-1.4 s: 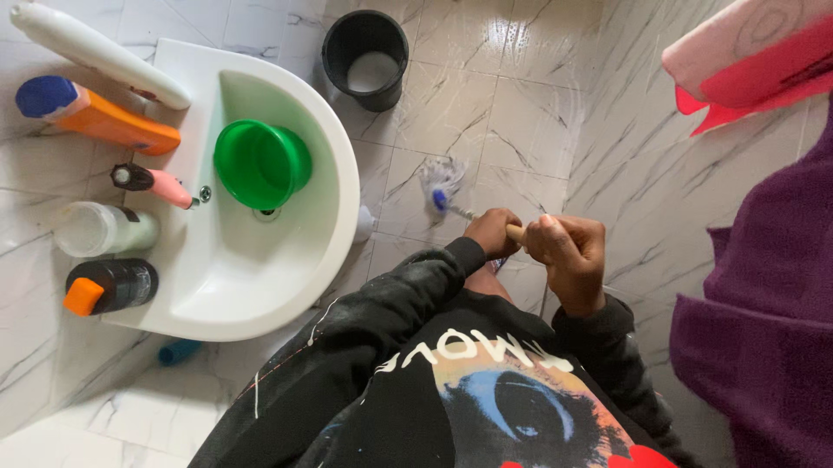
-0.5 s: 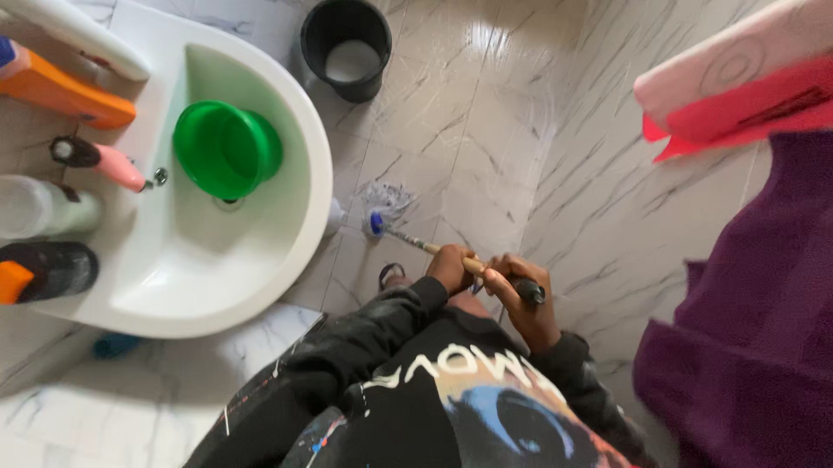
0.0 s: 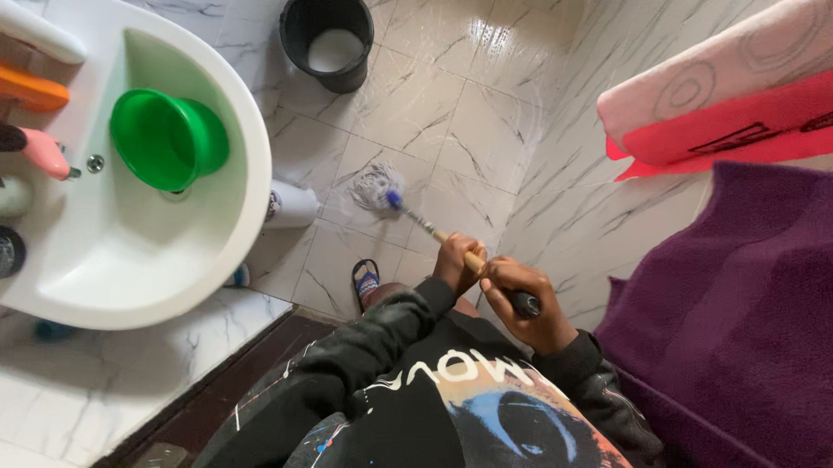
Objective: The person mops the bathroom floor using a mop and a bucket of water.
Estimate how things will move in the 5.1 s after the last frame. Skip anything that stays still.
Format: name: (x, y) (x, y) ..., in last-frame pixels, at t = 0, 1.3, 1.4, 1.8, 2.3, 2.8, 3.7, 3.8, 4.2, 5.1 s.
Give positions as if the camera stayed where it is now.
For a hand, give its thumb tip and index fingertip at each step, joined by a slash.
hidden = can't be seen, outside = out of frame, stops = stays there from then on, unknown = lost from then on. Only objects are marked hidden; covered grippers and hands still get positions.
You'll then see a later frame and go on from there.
string mop with wooden handle: (429, 229) (357, 257) (373, 285) (344, 259) (368, 249) (438, 216) (357, 239) (353, 240) (390, 255) (475, 224)
left hand: (485, 254)/(471, 260) (408, 292)/(417, 278) (383, 287)/(396, 271) (320, 296)/(305, 286) (284, 262)/(293, 255) (373, 260)/(383, 256) (287, 234)/(292, 220) (285, 239)/(287, 228) (290, 244)/(292, 222) (435, 279)/(447, 273)
right hand: (483, 284)/(500, 295) (373, 296)/(387, 305) (362, 292)/(374, 298) (309, 280)/(311, 276) (300, 267)/(313, 265) (387, 242)/(393, 240) (293, 228)/(299, 226) (288, 234)/(293, 231) (302, 255)/(315, 257) (419, 237)/(435, 250)

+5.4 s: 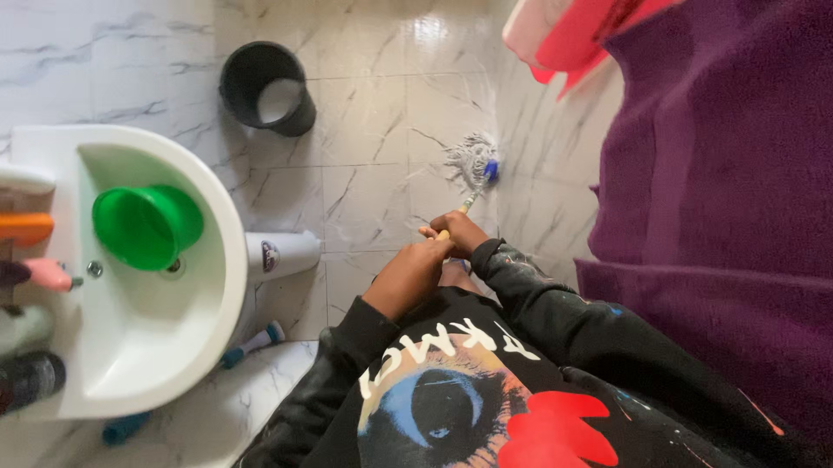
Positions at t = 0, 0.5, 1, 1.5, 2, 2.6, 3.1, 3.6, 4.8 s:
string mop with wooden handle: (474, 195) (464, 249) (448, 257) (447, 247) (479, 224) (464, 233) (349, 229) (294, 261) (444, 197)
left hand: (440, 261)/(453, 251) (420, 303)/(427, 295) (391, 315)/(405, 303) (382, 262)/(395, 257) (435, 226)/(450, 226) (518, 290)/(471, 310) (387, 301)/(365, 328) (166, 274)/(180, 320) (416, 230)/(392, 255)
right hand: (422, 234)/(445, 238) (410, 266)/(429, 275) (387, 271)/(396, 279) (392, 261)/(395, 255) (420, 249)/(414, 234) (444, 259)/(452, 257) (342, 252)/(355, 239) (254, 298)/(264, 296) (397, 224)/(408, 229)

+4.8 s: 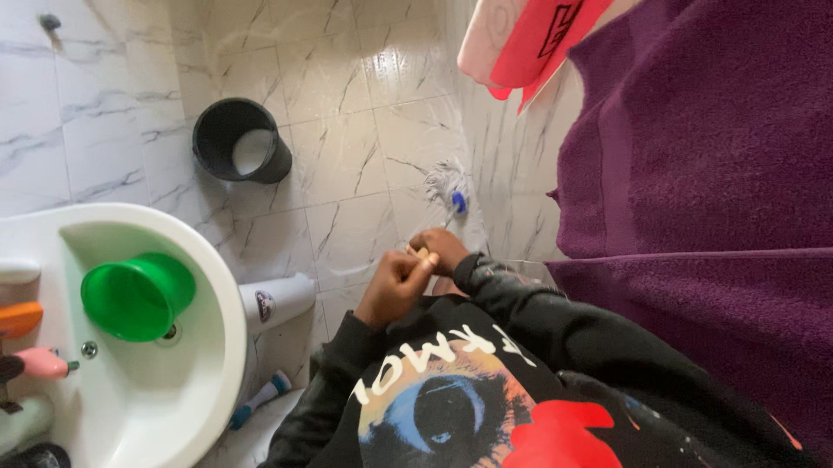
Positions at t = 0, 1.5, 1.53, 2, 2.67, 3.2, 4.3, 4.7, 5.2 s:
string mop with wooden handle: (449, 218) (318, 278) (322, 278) (419, 255) (472, 240) (449, 241) (263, 267) (323, 236) (400, 214)
left hand: (431, 258)/(411, 286) (191, 304)/(210, 341) (187, 302)/(204, 340) (273, 251)/(279, 282) (361, 222)/(371, 257) (371, 262)/(367, 292) (263, 296)/(267, 330) (292, 262)/(303, 293) (333, 250)/(333, 278)
right hand: (406, 252)/(418, 254) (286, 310)/(287, 312) (290, 310)/(287, 311) (358, 280)/(362, 281) (404, 270)/(410, 269) (412, 266)/(414, 263) (278, 311)/(292, 303) (318, 279)/(322, 274) (364, 252)/(372, 251)

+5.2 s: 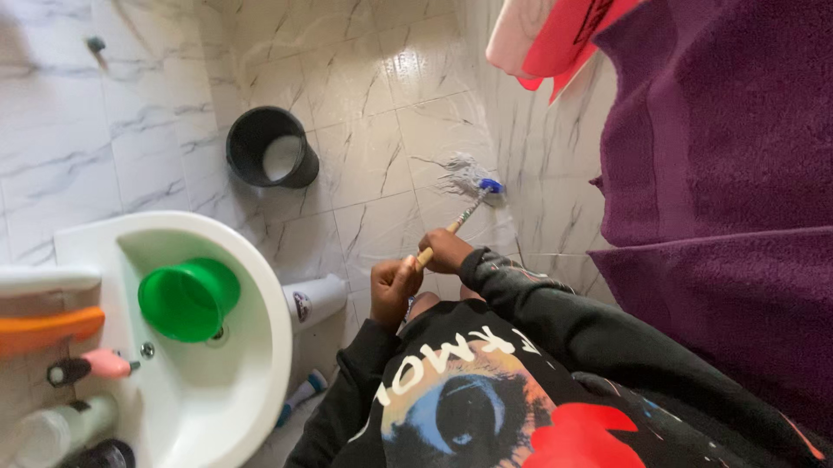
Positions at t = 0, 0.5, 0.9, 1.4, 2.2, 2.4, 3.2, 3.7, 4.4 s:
string mop with wooden handle: (463, 217) (394, 243) (340, 265) (425, 249) (465, 234) (456, 238) (282, 271) (289, 295) (432, 246)
left hand: (407, 256)/(407, 285) (356, 306)/(335, 323) (320, 317)/(309, 348) (334, 263)/(341, 302) (383, 237)/(377, 273) (355, 253)/(350, 289) (311, 316)/(305, 347) (339, 295)/(336, 316) (432, 278)/(422, 257)
right hand: (420, 257)/(428, 256) (348, 280)/(363, 282) (315, 314)/(332, 308) (377, 283)/(384, 283) (416, 262)/(418, 264) (411, 266)/(415, 258) (290, 303)/(295, 286) (325, 327)/(319, 322) (435, 240)/(443, 238)

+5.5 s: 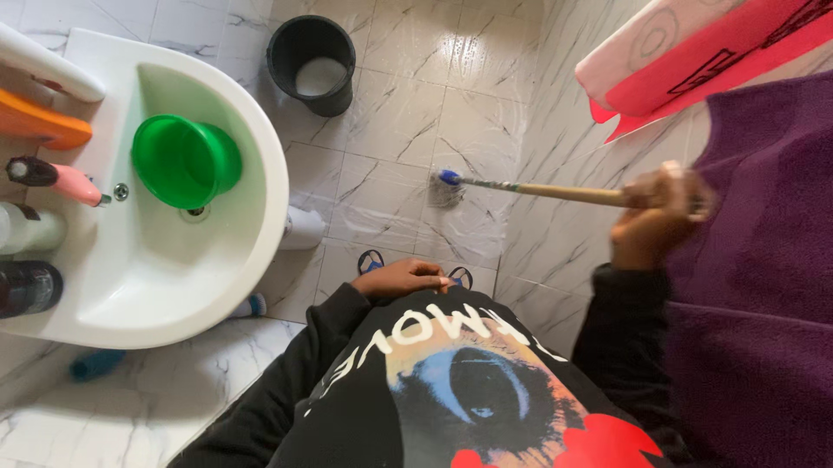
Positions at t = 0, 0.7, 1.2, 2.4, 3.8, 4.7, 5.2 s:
string mop with wooden handle: (547, 191) (501, 261) (426, 248) (506, 211) (447, 238) (327, 229) (326, 232)
left hand: (446, 281)/(442, 294) (426, 313)/(423, 311) (404, 244)/(403, 219) (489, 269)/(492, 254) (384, 266)/(401, 269) (303, 318)/(312, 320) (253, 290)/(269, 290)
right hand: (677, 166)/(680, 195) (609, 248)/(608, 283) (423, 265)/(428, 264) (476, 246)/(482, 245) (412, 260)/(417, 252) (334, 270)/(337, 266) (321, 276)/(323, 269)

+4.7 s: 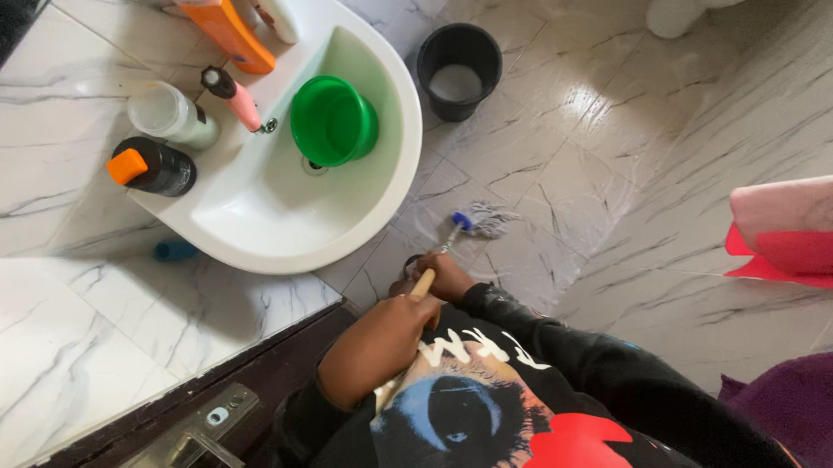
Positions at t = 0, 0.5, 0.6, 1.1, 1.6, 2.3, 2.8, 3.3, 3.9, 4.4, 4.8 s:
string mop with wooden handle: (446, 244) (437, 244) (451, 243) (529, 250) (571, 307) (596, 347) (573, 314) (549, 278) (561, 278) (573, 289) (584, 268)
left hand: (419, 325)/(425, 330) (373, 274)/(385, 280) (387, 266)/(399, 272) (482, 297)/(489, 303) (535, 345)/(544, 348) (598, 382)/(600, 387) (608, 326)/(605, 327) (539, 233)/(537, 248) (554, 243)/(551, 257) (578, 245)/(576, 258) (595, 302)/(603, 316)
right hand: (420, 278)/(424, 276) (402, 278)/(405, 272) (416, 273)/(419, 267) (492, 284)/(496, 279) (514, 322)/(522, 318) (531, 340)/(530, 330) (551, 298)/(559, 291) (505, 256)/(534, 251) (513, 264)/(545, 252) (523, 278)/(551, 262) (541, 289)/(548, 273)

